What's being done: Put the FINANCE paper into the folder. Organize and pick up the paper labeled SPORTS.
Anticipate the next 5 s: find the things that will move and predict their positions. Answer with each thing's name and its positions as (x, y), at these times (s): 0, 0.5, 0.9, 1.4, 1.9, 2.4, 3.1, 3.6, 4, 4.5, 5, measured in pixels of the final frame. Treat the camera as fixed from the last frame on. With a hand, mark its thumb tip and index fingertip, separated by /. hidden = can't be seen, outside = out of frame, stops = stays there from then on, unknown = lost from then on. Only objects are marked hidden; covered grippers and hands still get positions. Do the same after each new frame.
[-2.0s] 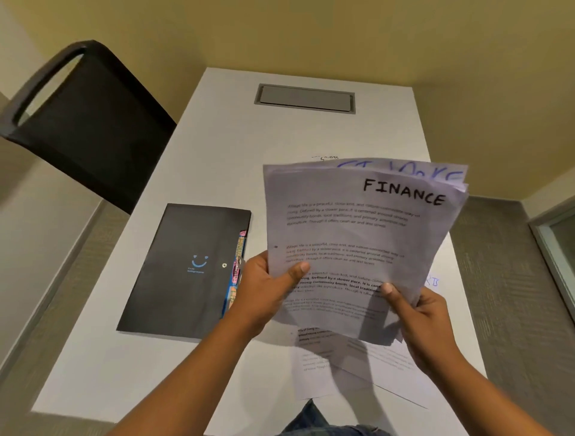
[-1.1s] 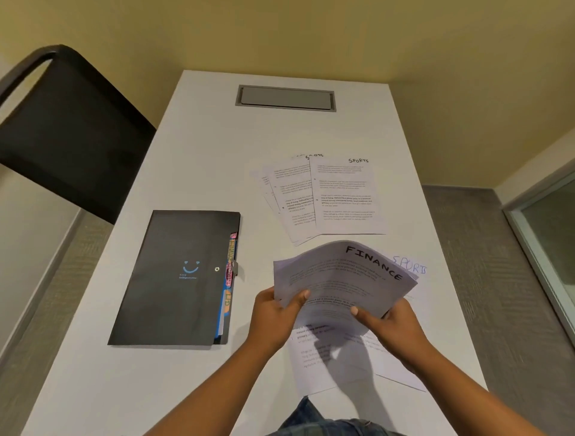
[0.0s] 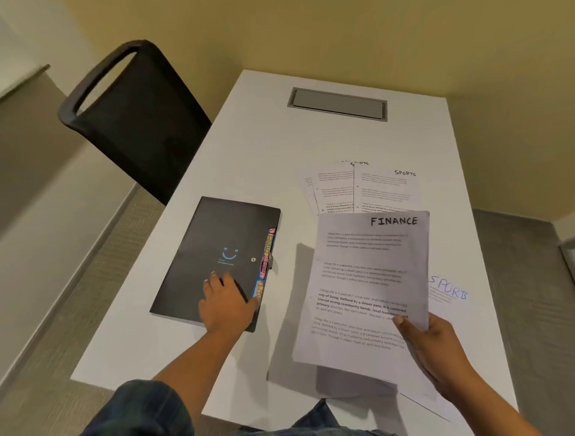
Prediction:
stack of FINANCE papers: (367, 292) (367, 291) (367, 288) (358, 280) (331, 273) (312, 265) (293, 265) (287, 262) (282, 267) hidden hidden
black smiley folder: (220, 261) (216, 259) (221, 260) (241, 270) (265, 275) (267, 269) (265, 269) (255, 266) (242, 269) (236, 267) (239, 265)
SPORTS paper with blue heading: (431, 337) (431, 337) (431, 337) (431, 337) (431, 337) (431, 337) (431, 337) (431, 337) (431, 337) (431, 337) (419, 324)
left hand: (258, 296)/(227, 277) (239, 309)/(241, 274) (248, 289)/(222, 249) (241, 284)/(239, 259) (277, 294)/(268, 272) (286, 291)/(273, 275) (285, 291)/(268, 261) (280, 284)/(264, 256) (279, 293)/(271, 270) (286, 330)/(277, 293) (286, 332)/(278, 291)
right hand: (394, 317)/(391, 312) (393, 312)/(391, 309) (394, 310)/(393, 308) (395, 300)/(384, 290) (361, 282)/(350, 275) (335, 290)/(325, 278) (299, 277)/(303, 276) (291, 272)/(297, 264) (315, 280)/(320, 274) (395, 354)/(402, 342) (408, 371)/(421, 333)

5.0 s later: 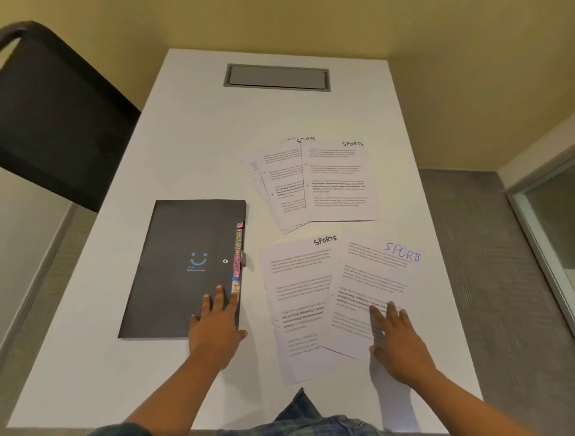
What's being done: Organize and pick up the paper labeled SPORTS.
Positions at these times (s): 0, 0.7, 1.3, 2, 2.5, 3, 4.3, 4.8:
SPORTS paper with blue heading: (370, 297) (366, 296) (366, 304) (363, 306) (377, 292) (336, 297) (370, 212) (382, 239)
SPORTS papers with black heading: (304, 304) (303, 308) (299, 314) (301, 315) (284, 304) (304, 274) hidden hidden
SPORTS sheet with black heading: (339, 180) (339, 180) (339, 180) (339, 180) (339, 180) (339, 180) (335, 171) (338, 198)
fanned SPORTS papers with black headings: (284, 183) (284, 183) (284, 183) (284, 183) (284, 183) (284, 183) (286, 177) (291, 201)
left hand: (246, 327)/(233, 287) (286, 322)/(265, 321) (306, 315)/(277, 306) (286, 311)/(286, 303) (263, 301)/(263, 293) (292, 275)/(293, 266) (306, 217)/(298, 206) (316, 265)/(320, 239)
right hand: (370, 341)/(379, 302) (375, 341)/(377, 303) (379, 351)/(375, 312) (377, 338)/(414, 333) (404, 312)/(406, 313) (378, 288)/(374, 281) (395, 212)/(391, 216) (412, 236)/(408, 238)

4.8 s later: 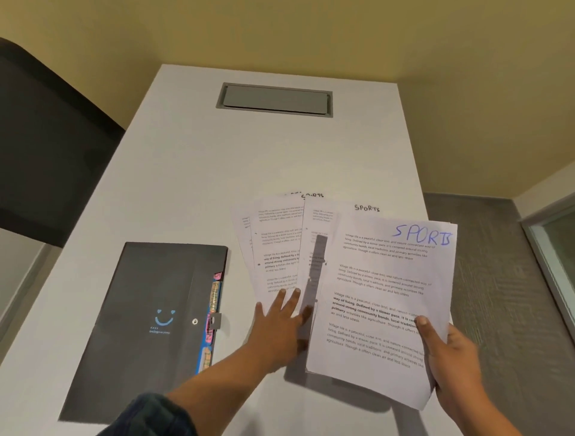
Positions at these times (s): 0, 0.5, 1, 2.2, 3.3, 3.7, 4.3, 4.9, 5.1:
SPORTS paper with blue heading: (382, 306) (402, 356) (431, 407) (420, 380) (449, 406) (438, 363) (436, 408) outside outside
SPORTS sheet with black heading: (334, 243) (321, 313) (321, 324) (376, 331) (406, 353) (393, 306) (387, 337) (383, 354) (379, 355)
fanned SPORTS papers with black headings: (279, 250) (267, 313) (263, 321) (283, 318) (298, 298) (309, 324) (331, 354) (337, 373) (336, 377)
left hand: (302, 334)/(309, 300) (303, 386)/(283, 360) (309, 368)/(291, 351) (283, 362)/(258, 368) (275, 334)/(273, 328) (304, 370)/(315, 367) (305, 388)/(311, 372) (305, 390)/(327, 377) (325, 399)/(328, 385)
right hand: (419, 317)/(413, 319) (444, 378)/(435, 370) (482, 432)/(476, 426) (465, 401)/(453, 388) (500, 427)/(487, 414) (498, 388)/(487, 374) (475, 422)/(455, 392) outside/(459, 410) outside/(461, 415)

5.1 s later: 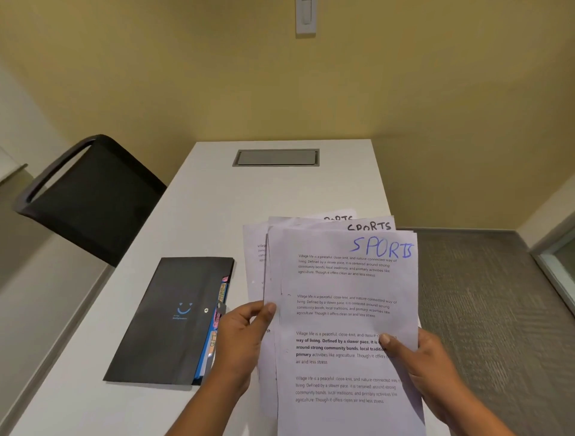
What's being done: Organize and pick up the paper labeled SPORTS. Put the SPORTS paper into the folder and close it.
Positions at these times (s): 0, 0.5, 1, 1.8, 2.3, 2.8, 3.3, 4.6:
black smiley folder: (173, 317) (173, 317) (173, 317) (173, 317) (173, 317) (174, 316) (175, 318) (261, 300)
SPORTS paper with blue heading: (347, 333) (343, 338) (295, 310) (288, 313) (293, 311) (299, 325) (312, 328) (313, 300)
SPORTS sheet with black heading: (332, 312) (327, 318) (289, 299) hidden hidden hidden hidden hidden
fanned SPORTS papers with black headings: (289, 307) (294, 299) (267, 287) hidden hidden hidden hidden hidden
left hand: (274, 306)/(278, 301) (277, 318)/(252, 283) (259, 319)/(261, 305) (261, 303)/(259, 292) (264, 313)/(261, 306) (211, 312)/(207, 319) (187, 365)/(179, 349) (252, 323)/(251, 326)
right hand: (373, 337)/(373, 329) (376, 346)/(372, 333) (324, 319)/(326, 313) (319, 311)/(317, 302) (312, 330)/(309, 314) (326, 339)/(321, 345) (341, 342)/(334, 341) (346, 324)/(333, 328)

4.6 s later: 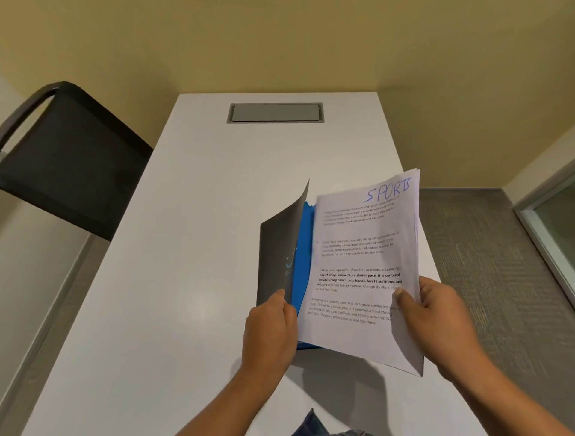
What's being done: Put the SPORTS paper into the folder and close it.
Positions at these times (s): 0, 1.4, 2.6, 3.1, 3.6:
SPORTS paper with blue heading: (361, 270) (321, 270) hidden hidden hidden
left hand: (295, 297)/(291, 299) (310, 296)/(306, 288) (306, 306)/(278, 269) stops
right hand: (401, 292)/(388, 298) (315, 275)/(326, 270) (333, 259)/(345, 268) (328, 265)/(345, 262) (328, 266)/(346, 266)

